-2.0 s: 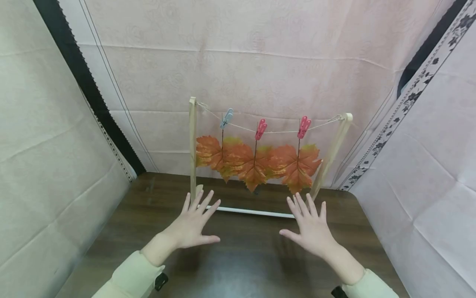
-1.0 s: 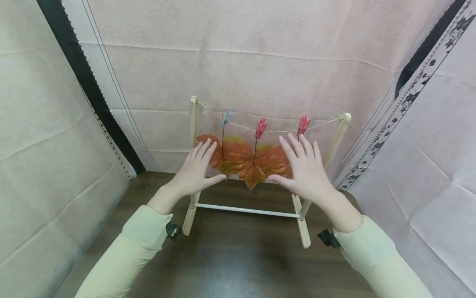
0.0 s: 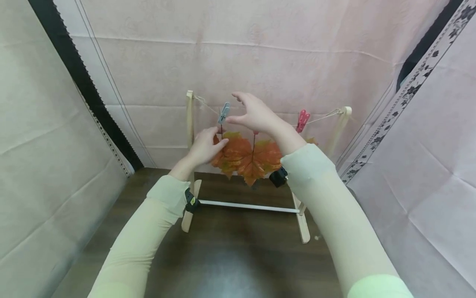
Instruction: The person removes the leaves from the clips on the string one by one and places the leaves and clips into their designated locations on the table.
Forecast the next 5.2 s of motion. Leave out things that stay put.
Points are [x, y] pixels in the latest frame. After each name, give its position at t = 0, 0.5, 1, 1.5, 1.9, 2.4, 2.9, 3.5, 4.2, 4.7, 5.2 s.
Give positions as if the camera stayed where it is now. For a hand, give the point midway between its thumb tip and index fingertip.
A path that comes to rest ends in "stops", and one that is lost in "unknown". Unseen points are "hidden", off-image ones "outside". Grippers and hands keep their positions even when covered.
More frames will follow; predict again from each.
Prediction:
orange maple leaf: [226, 156] [220, 160] [218, 162] [216, 160] [215, 162] [210, 165] [199, 173] [185, 180] [176, 196] [172, 205] [172, 207]
light blue clothespin: [224, 113] [222, 116] [221, 117] [223, 115] [225, 109] [233, 102] [239, 102] [247, 108] [274, 150] [290, 187] [297, 210]
left hand: [225, 135] [224, 143] [223, 145] [221, 143] [219, 144] [216, 145] [205, 152] [191, 162] [180, 178] [180, 183] [176, 191]
right hand: [228, 105] [221, 106] [220, 107] [224, 104] [227, 98] [236, 93] [243, 94] [250, 102] [277, 143] [294, 181] [300, 207]

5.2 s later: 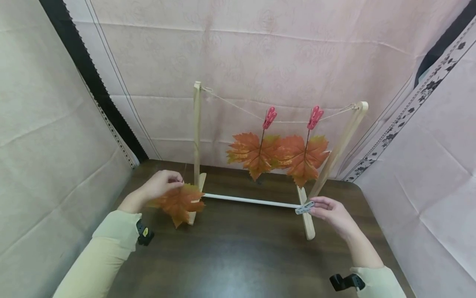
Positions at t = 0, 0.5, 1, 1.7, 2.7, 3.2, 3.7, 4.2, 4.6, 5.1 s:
orange maple leaf: [178, 202] [173, 226] [178, 238] [183, 245] [189, 249] stops
light blue clothespin: [305, 208] [305, 225] [306, 239] [305, 246] stops
left hand: [181, 185] [182, 205] [187, 221] [196, 232] [211, 217] [218, 189] [227, 174] [231, 155] [235, 141] [249, 131]
right hand: [308, 205] [308, 222] [308, 239] [311, 251] [315, 233] [311, 210] [305, 185] [297, 156] [292, 129] [278, 109]

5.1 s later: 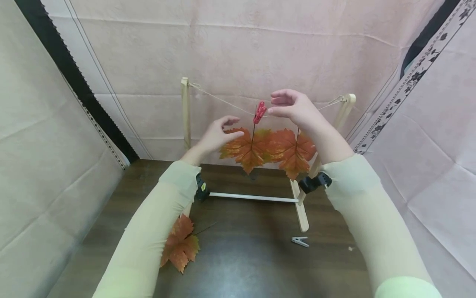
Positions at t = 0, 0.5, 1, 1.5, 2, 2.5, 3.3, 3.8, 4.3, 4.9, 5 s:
orange maple leaf: [248, 148] [251, 151] [250, 155] [248, 155] [247, 157] [244, 158] [235, 164] [227, 170] [217, 176] [198, 202] [196, 206]
red clothespin: [260, 113] [259, 113] [259, 114] [257, 115] [258, 113] [262, 105] [279, 100] [282, 118] [288, 138] [295, 162] [295, 166]
left hand: [240, 127] [255, 134] [254, 138] [251, 138] [251, 139] [249, 140] [241, 145] [232, 149] [223, 160] [208, 184] [206, 187]
right hand: [268, 103] [262, 103] [258, 105] [256, 107] [258, 106] [265, 97] [283, 92] [285, 110] [290, 134] [297, 161] [298, 165]

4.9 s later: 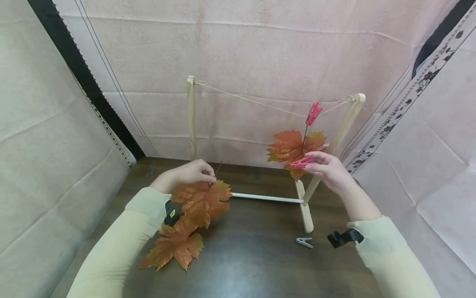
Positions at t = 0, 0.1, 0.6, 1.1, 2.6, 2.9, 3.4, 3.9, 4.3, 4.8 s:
orange maple leaf: [203, 201] [200, 204] [189, 226] [185, 235] [184, 242] [184, 244] [184, 245] [169, 230] stops
red clothespin: [301, 162] [301, 166] [312, 185] [314, 201] [322, 238] [322, 238] [321, 241] stops
left hand: [213, 183] [211, 186] [203, 201] [198, 213] [196, 219] [196, 219] [197, 217] [210, 196] [228, 178] [244, 161]
right hand: [303, 161] [304, 165] [314, 184] [318, 200] [325, 238] [323, 240] [324, 243] [330, 217] [336, 185] [342, 157]

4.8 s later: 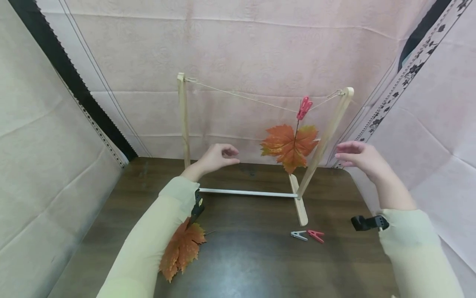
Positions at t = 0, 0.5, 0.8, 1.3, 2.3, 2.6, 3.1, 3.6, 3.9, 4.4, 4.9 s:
orange maple leaf: [291, 146] [291, 146] [291, 146] [291, 146] [293, 155] [293, 155] [288, 159] [284, 163] [278, 165] [266, 169] [255, 172]
red clothespin: [304, 108] [304, 108] [304, 108] [304, 108] [304, 113] [305, 112] [307, 106] [312, 95] [315, 88] [316, 94] [308, 125]
left hand: [238, 158] [254, 143] [268, 136] [286, 130] [296, 138] [297, 138] [293, 140] [289, 144] [283, 146] [272, 151] [263, 155]
right hand: [333, 152] [323, 121] [319, 104] [305, 94] [304, 104] [306, 103] [308, 97] [316, 87] [321, 80] [323, 86] [312, 118]

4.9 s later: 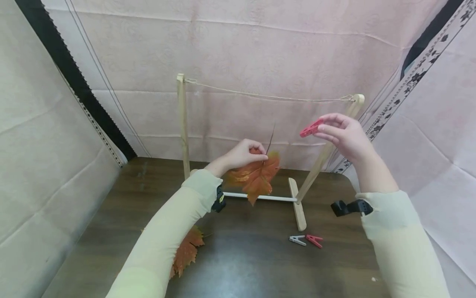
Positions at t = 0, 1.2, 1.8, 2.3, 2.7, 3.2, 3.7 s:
orange maple leaf: [256, 175] [196, 211] [169, 224] [165, 232] stops
red clothespin: [311, 129] [318, 173] [326, 203] [325, 213] [322, 222] [319, 228] [320, 230]
left hand: [264, 158] [209, 193] [180, 206] [169, 218] [173, 216] stops
right hand: [316, 123] [321, 176] [330, 203] [329, 213] [322, 223] [321, 229] [324, 234]

